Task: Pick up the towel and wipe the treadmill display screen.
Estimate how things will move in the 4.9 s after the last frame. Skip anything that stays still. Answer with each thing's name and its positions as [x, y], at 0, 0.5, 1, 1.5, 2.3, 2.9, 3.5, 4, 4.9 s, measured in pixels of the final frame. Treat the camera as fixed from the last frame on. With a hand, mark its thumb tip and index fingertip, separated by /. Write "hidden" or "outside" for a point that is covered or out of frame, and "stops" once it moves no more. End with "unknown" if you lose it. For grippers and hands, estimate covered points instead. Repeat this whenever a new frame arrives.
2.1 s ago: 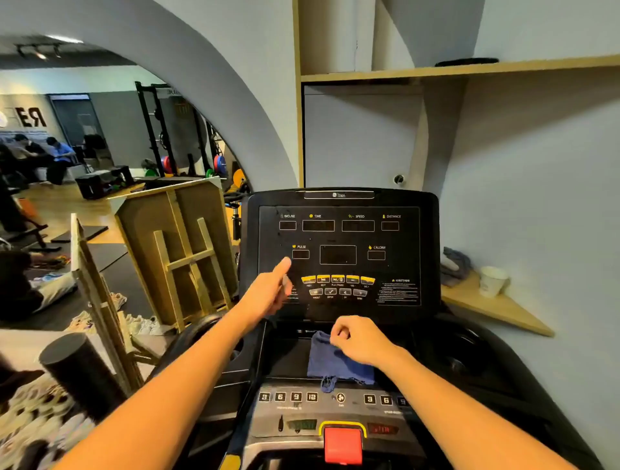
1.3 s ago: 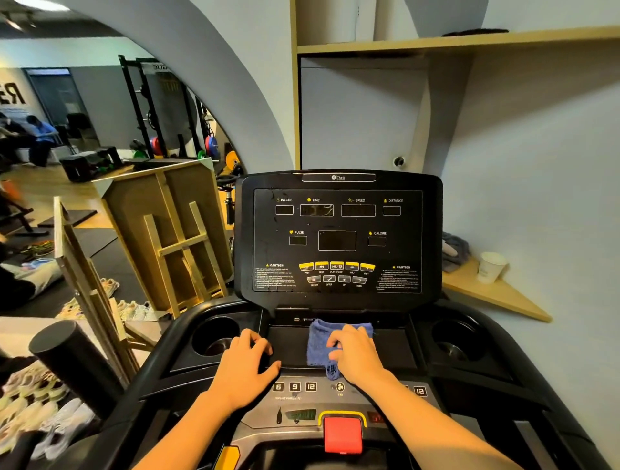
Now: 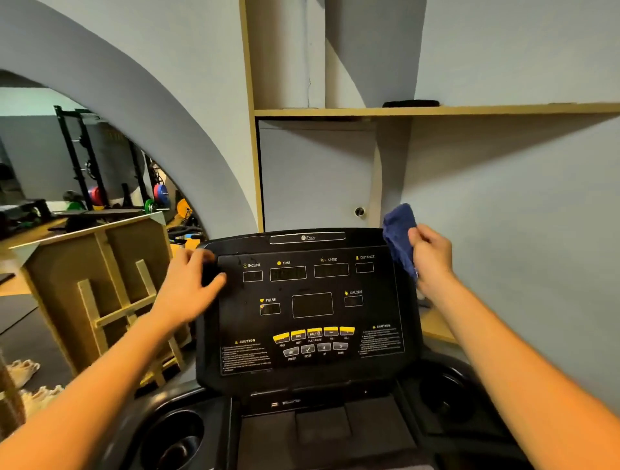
blue towel: [400, 237] [380, 246] [350, 244] [265, 248] [228, 294] [231, 336] [277, 343] [311, 344] [373, 338]
left hand: [222, 274]/[211, 258] [205, 263]/[211, 236] [203, 266]/[208, 236] [203, 269]/[206, 237] [193, 255]/[206, 237] [207, 263]/[205, 237] [214, 276]/[199, 246] [218, 279]/[201, 249] [218, 280]/[202, 248]
right hand: [405, 237]/[398, 241] [362, 258]/[379, 232] [330, 255]/[347, 230] [246, 263]/[260, 232] [206, 319]/[206, 284] [221, 365]/[212, 326] [274, 369]/[264, 337] [306, 374]/[299, 337] [370, 358]/[362, 330]

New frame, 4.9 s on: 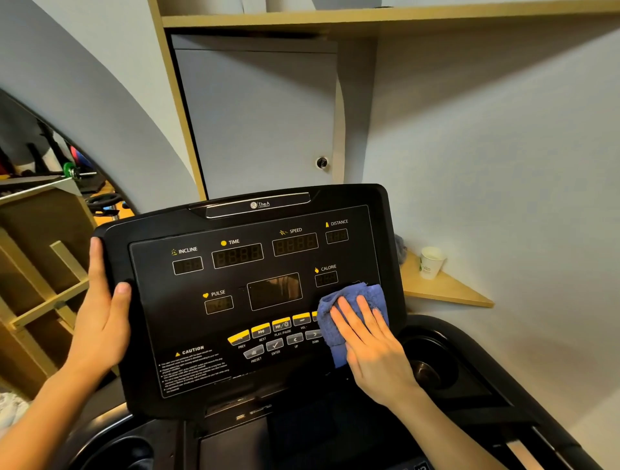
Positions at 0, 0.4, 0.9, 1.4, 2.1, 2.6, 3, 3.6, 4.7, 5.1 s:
blue towel: [353, 320] [359, 310] [361, 263] [349, 228] [277, 221] [207, 247] [188, 284] [216, 308] [355, 286] [372, 255]
right hand: [350, 342]/[339, 310] [350, 334]/[344, 300] [344, 278]/[354, 240] [329, 248]/[347, 210] [248, 243]/[266, 200] [177, 276]/[183, 225] [168, 317]/[159, 269] [209, 341]/[191, 295] [342, 310]/[350, 268] [362, 276]/[372, 240]

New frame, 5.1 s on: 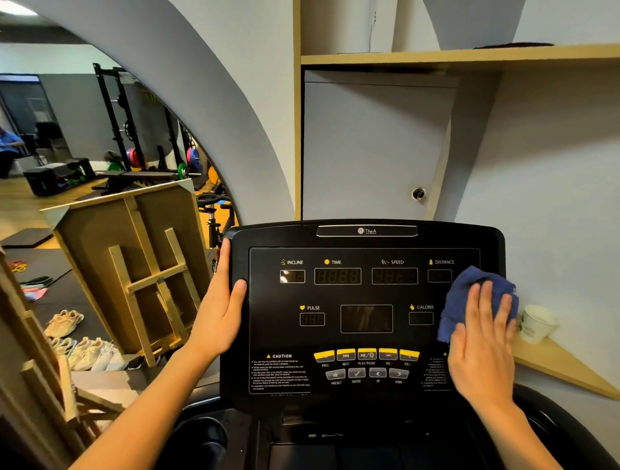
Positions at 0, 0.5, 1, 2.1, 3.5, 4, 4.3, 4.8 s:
blue towel: [477, 304] [486, 252] [445, 238] [306, 243] [251, 344] [255, 372] [270, 374] [341, 374]
left hand: [245, 279]/[225, 241] [245, 279]/[225, 241] [246, 277]/[225, 239] [245, 276]/[226, 238] [220, 278]/[209, 242] [215, 278]/[205, 241] [217, 286]/[206, 249] [248, 322]/[224, 280]
right hand: [461, 324]/[479, 288] [468, 269]/[494, 239] [415, 249]/[438, 216] [277, 260]/[291, 217] [228, 381]/[221, 337] [253, 417]/[233, 368] [277, 424]/[254, 375] [349, 413]/[327, 374]

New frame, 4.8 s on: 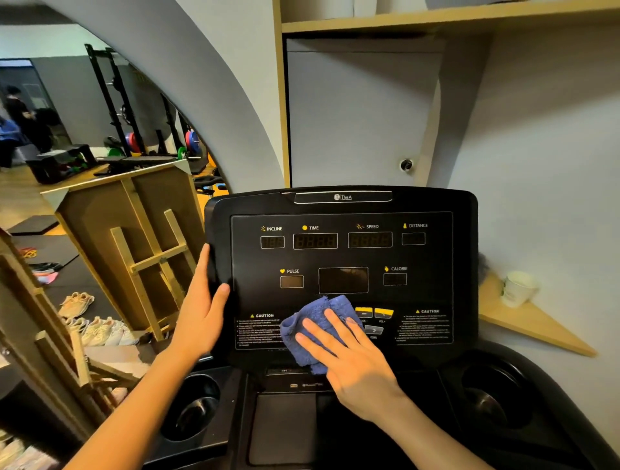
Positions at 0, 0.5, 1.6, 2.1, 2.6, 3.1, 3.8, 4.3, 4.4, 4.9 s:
blue towel: [321, 331] [377, 330] [454, 285] [444, 212] [382, 206] [274, 234] [274, 298] [332, 298] [346, 296] [425, 279]
left hand: [229, 283]/[207, 245] [235, 285]/[207, 251] [236, 285]/[206, 251] [234, 288]/[207, 252] [236, 287]/[207, 253] [231, 285]/[206, 252] [228, 283]/[208, 251] [227, 284]/[207, 250] [229, 284]/[208, 250] [237, 299]/[210, 264]
right hand: [328, 365]/[308, 331] [378, 362]/[361, 325] [445, 305]/[443, 262] [425, 230]/[433, 193] [350, 218]/[368, 181] [250, 258]/[252, 214] [271, 327]/[254, 290] [333, 333]/[320, 289] [349, 330]/[337, 287] [416, 310]/[418, 271]

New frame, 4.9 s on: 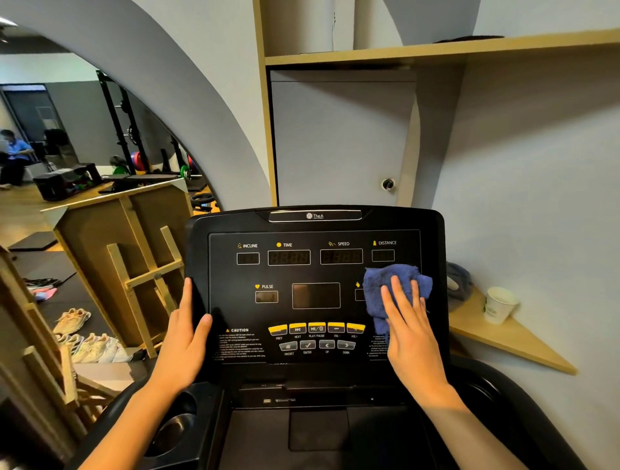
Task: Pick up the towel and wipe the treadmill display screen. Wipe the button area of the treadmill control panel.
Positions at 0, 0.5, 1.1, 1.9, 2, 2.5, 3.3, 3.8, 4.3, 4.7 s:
blue towel: [396, 295] [452, 292] [568, 399] outside outside outside outside outside outside outside
left hand: [209, 314]/[186, 280] [184, 369]/[164, 329] outside/[134, 411] outside outside outside outside outside outside outside
right hand: [389, 326]/[388, 287] [464, 301]/[456, 283] [578, 412]/[577, 408] outside outside outside outside outside outside outside

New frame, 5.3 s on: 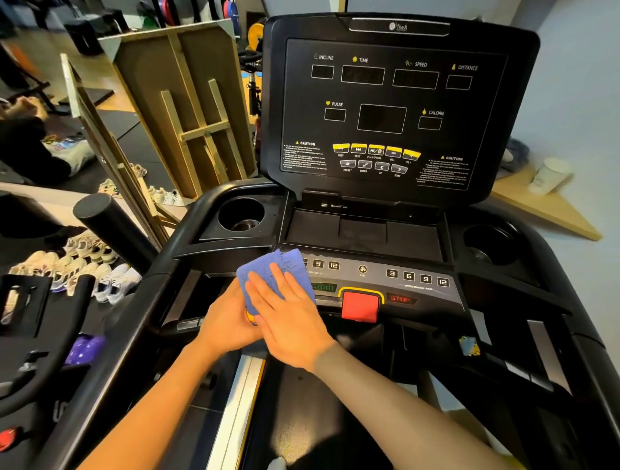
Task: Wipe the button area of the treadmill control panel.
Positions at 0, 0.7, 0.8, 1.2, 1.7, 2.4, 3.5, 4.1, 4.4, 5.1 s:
blue towel: [275, 282] [272, 291] [276, 290] [317, 292] [345, 295] [429, 311] [415, 267] [320, 256] [280, 266] [312, 293]
left hand: [274, 317]/[269, 278] [272, 327]/[277, 288] [272, 327]/[275, 286] [272, 330]/[259, 273] [272, 329]/[259, 272] [273, 328]/[259, 272] [274, 327]/[259, 272] [273, 327]/[258, 273] [273, 327]/[263, 279] [273, 327]/[259, 272]
right hand: [261, 321]/[255, 283] [273, 333]/[251, 304] [287, 329]/[258, 302] [331, 314]/[307, 293] [356, 307]/[344, 296] [447, 354]/[440, 320] [377, 282]/[400, 259] [302, 290]/[305, 266] [275, 313]/[269, 284] [339, 319]/[294, 304]

